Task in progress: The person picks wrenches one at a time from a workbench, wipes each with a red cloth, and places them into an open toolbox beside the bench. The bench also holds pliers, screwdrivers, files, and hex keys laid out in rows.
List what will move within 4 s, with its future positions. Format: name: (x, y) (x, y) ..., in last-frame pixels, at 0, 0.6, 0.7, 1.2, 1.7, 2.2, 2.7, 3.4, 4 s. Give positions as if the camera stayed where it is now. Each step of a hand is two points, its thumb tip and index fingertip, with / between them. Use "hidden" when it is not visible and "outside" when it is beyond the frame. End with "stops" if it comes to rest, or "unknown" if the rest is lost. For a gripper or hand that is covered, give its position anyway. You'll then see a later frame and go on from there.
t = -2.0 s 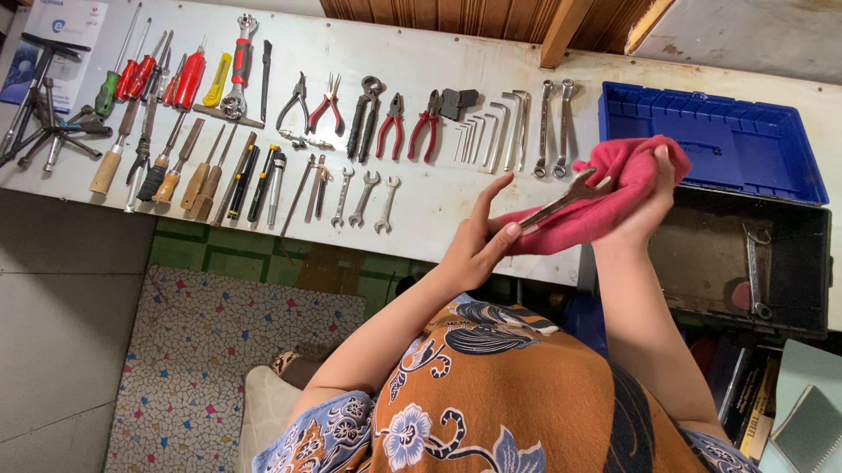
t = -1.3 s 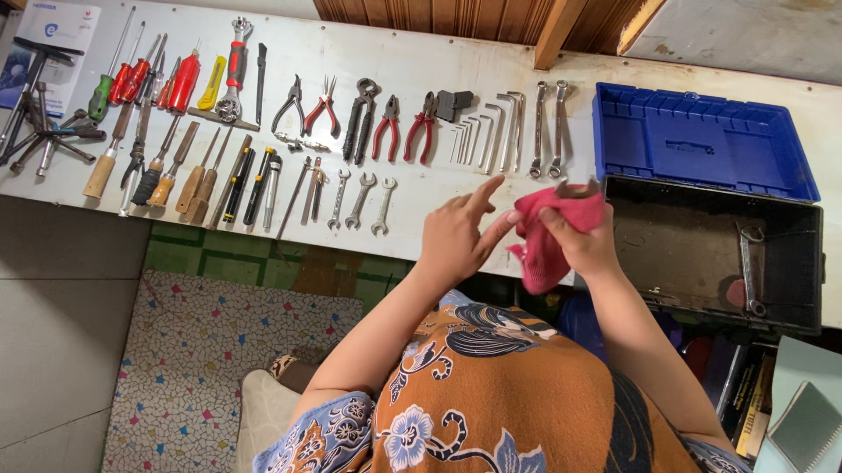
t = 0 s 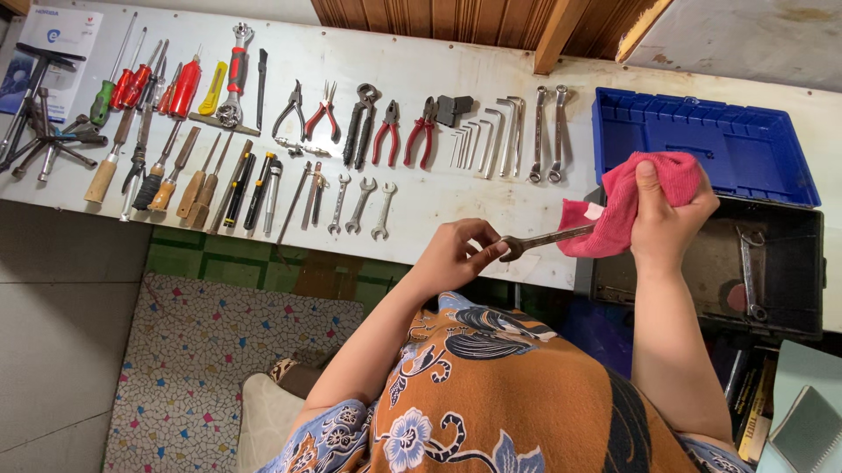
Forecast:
red cloth: (625, 204) (554, 240) (536, 251) (516, 261) (521, 271) (521, 269) (542, 245) (556, 229) (586, 211)
large open-end wrench: (563, 235) (500, 220) (490, 229) (504, 222) (500, 232) (492, 216) (434, 172) (501, 198) (524, 225)
left hand: (504, 247)/(495, 250) (455, 188)/(461, 190) (458, 188)/(459, 194) (509, 213)/(498, 209) (505, 207)/(495, 206) (484, 179)/(475, 178) (373, 134)/(380, 151) (447, 177)/(446, 186) (488, 240)/(482, 232)
right hand: (644, 162)/(646, 168) (532, 225)/(549, 211) (519, 253)/(528, 232) (494, 262)/(485, 206) (500, 273)/(493, 252) (491, 254)/(500, 243) (549, 212)/(551, 179) (556, 183)/(563, 189) (588, 161)/(599, 181)

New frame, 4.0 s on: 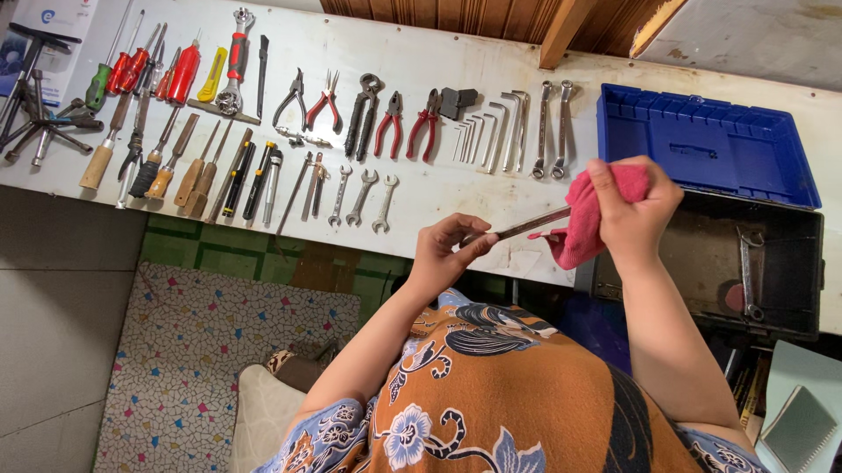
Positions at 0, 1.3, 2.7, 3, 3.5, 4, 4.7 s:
red cloth: (592, 213) (549, 236) (544, 224) (553, 241) (557, 236) (546, 264) (573, 222)
large open-end wrench: (529, 226) (470, 216) hidden (494, 244) (521, 249) (502, 252) (521, 236)
left hand: (492, 240)/(486, 232) (482, 211)/(485, 216) (521, 270)/(485, 255) (503, 264)/(455, 257) (514, 265)/(499, 267) (503, 265)/(474, 265) (515, 262)/(494, 270)
right hand: (595, 163)/(606, 184) (548, 222)/(555, 192) (484, 272)/(477, 216) (501, 259)/(522, 240) (569, 187)/(587, 215) (527, 233)/(550, 232) (626, 165)/(582, 185)

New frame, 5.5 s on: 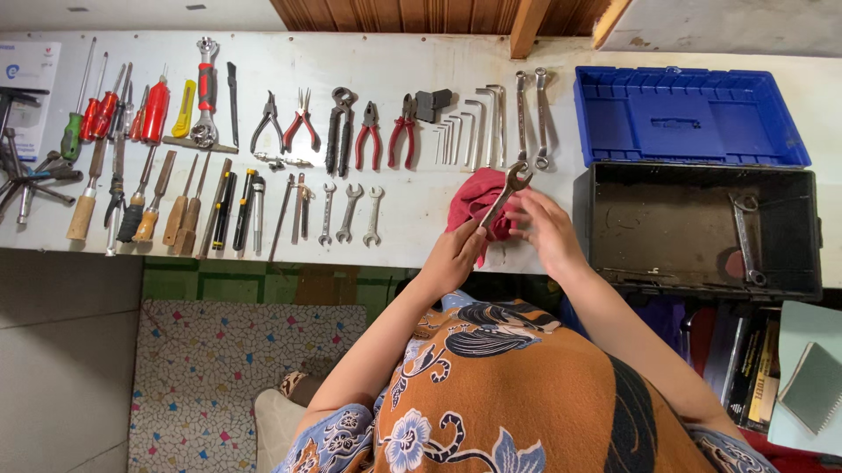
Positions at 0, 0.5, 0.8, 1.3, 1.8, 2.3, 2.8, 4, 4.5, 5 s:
red cloth: (482, 204) (482, 204) (482, 204) (482, 204) (482, 204) (482, 204) (482, 204) (482, 204) (502, 196) (487, 200)
large open-end wrench: (497, 205) (608, 220) (699, 210) (741, 217) (730, 228) (731, 227) (764, 234) stops
small open-end wrench: (374, 215) (374, 215) (374, 215) (374, 215) (374, 215) (374, 215) (374, 215) (389, 206) (394, 212) (440, 217)
left hand: (481, 229)/(484, 237) (577, 262)/(576, 239) (601, 255)/(598, 208) (615, 256)/(613, 211) (616, 263)/(611, 219) (614, 263)/(609, 221) (586, 248)/(576, 208) (392, 218)/(390, 194) (396, 213)/(396, 203) (443, 212)/(447, 205)
right hand: (530, 201)/(522, 190) (596, 228)/(594, 215) (684, 210)/(698, 196) (724, 212)/(732, 214) (724, 230)/(724, 231) (727, 229)/(728, 231) (700, 181)/(719, 178) (453, 234)/(446, 201) (500, 241)/(484, 207) (515, 195)/(506, 188)

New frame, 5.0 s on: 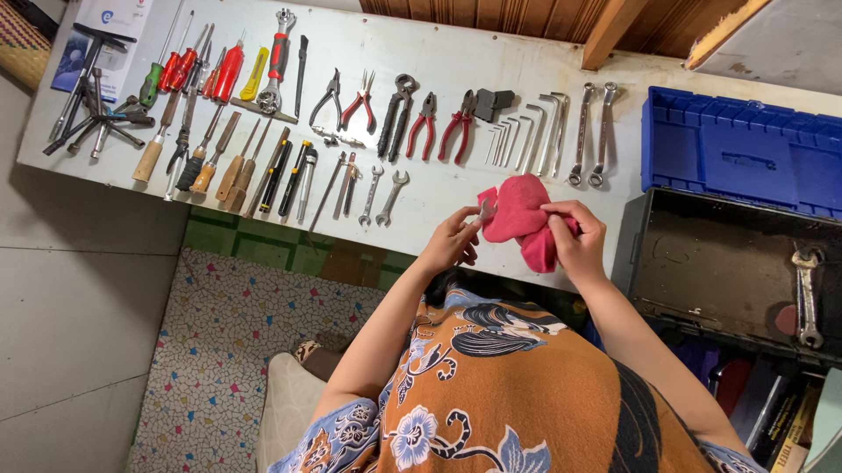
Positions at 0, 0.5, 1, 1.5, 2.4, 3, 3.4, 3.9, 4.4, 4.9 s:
red cloth: (524, 218) (527, 271) (572, 249) (558, 268) (552, 272) (543, 269) (560, 265) (536, 248) (532, 266) (546, 290)
small open-end wrench: (474, 226) hidden hidden hidden hidden (540, 254) (531, 247) (526, 234) (532, 242) (532, 246)
left hand: (477, 221)/(482, 215) (517, 243)/(508, 258) (521, 236)/(524, 258) (528, 243)/(529, 261) (536, 241)/(526, 262) (538, 248)/(530, 253) (538, 249)/(538, 242) (536, 230)/(532, 221) (538, 238)/(529, 237) (529, 242)/(525, 234)
right hand: (553, 218)/(545, 209) (512, 235)/(524, 225) (587, 189)/(562, 200) (560, 213)/(574, 232) (559, 211)/(565, 228) (545, 237)/(565, 202) (609, 206)/(599, 204) (570, 241)/(557, 204) (535, 243)/(541, 224) (535, 257)/(532, 223)

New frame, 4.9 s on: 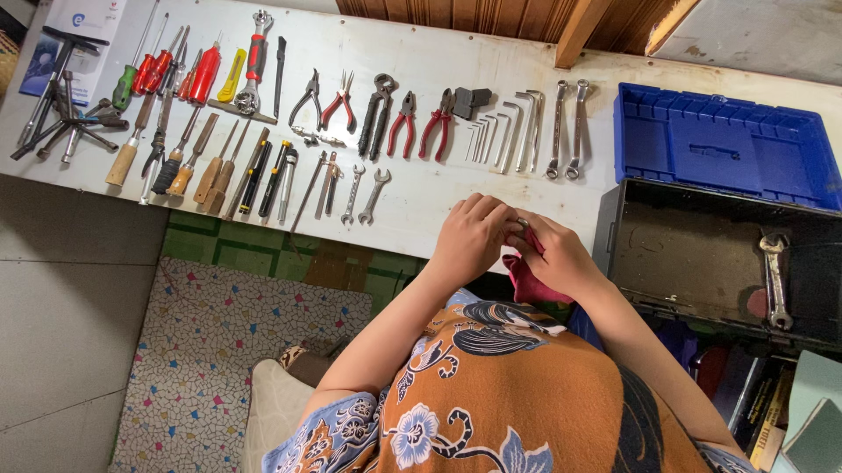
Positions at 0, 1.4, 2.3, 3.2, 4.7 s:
red cloth: (529, 272) (508, 252) (520, 246) (572, 224) (560, 256)
small open-end wrench: (514, 226) (509, 226) (502, 210) (542, 227) (547, 232)
left hand: (511, 226)/(508, 218) (493, 233)/(510, 215) (480, 193)/(477, 189) (517, 244)/(518, 236) (533, 242)/(532, 229)
right hand: (517, 242)/(513, 208) (509, 247)/(512, 218) (538, 235)/(548, 186) (588, 183)/(595, 173) (641, 184)/(603, 201)

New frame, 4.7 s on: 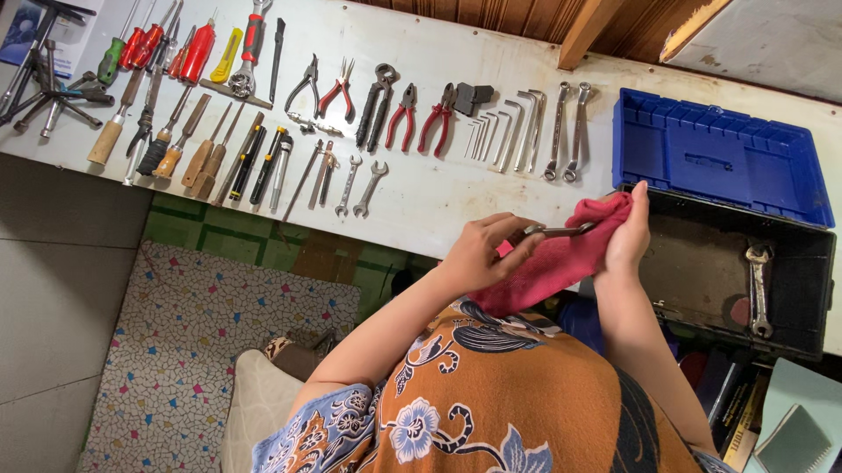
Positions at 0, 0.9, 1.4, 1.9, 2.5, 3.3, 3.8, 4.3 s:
red cloth: (559, 256) (529, 275) (531, 272) (539, 241) (550, 260) (547, 250) (543, 250) (563, 217)
small open-end wrench: (553, 233) (522, 217) (505, 199) (524, 218) (547, 241) (543, 236) hidden hidden
left hand: (538, 242)/(537, 229) (510, 192)/(509, 191) (505, 199)/(519, 207) (532, 247)/(520, 252) (536, 249)/(536, 251) (535, 236)/(529, 249) (534, 246)/(526, 227) (537, 246)/(508, 176)
right hand: (645, 188)/(605, 204) (519, 259)/(532, 250) (522, 241)/(530, 228) (532, 233)/(543, 216) (608, 184)/(573, 209) (592, 184)/(566, 210) (569, 194)/(548, 224) (506, 236)/(517, 219)

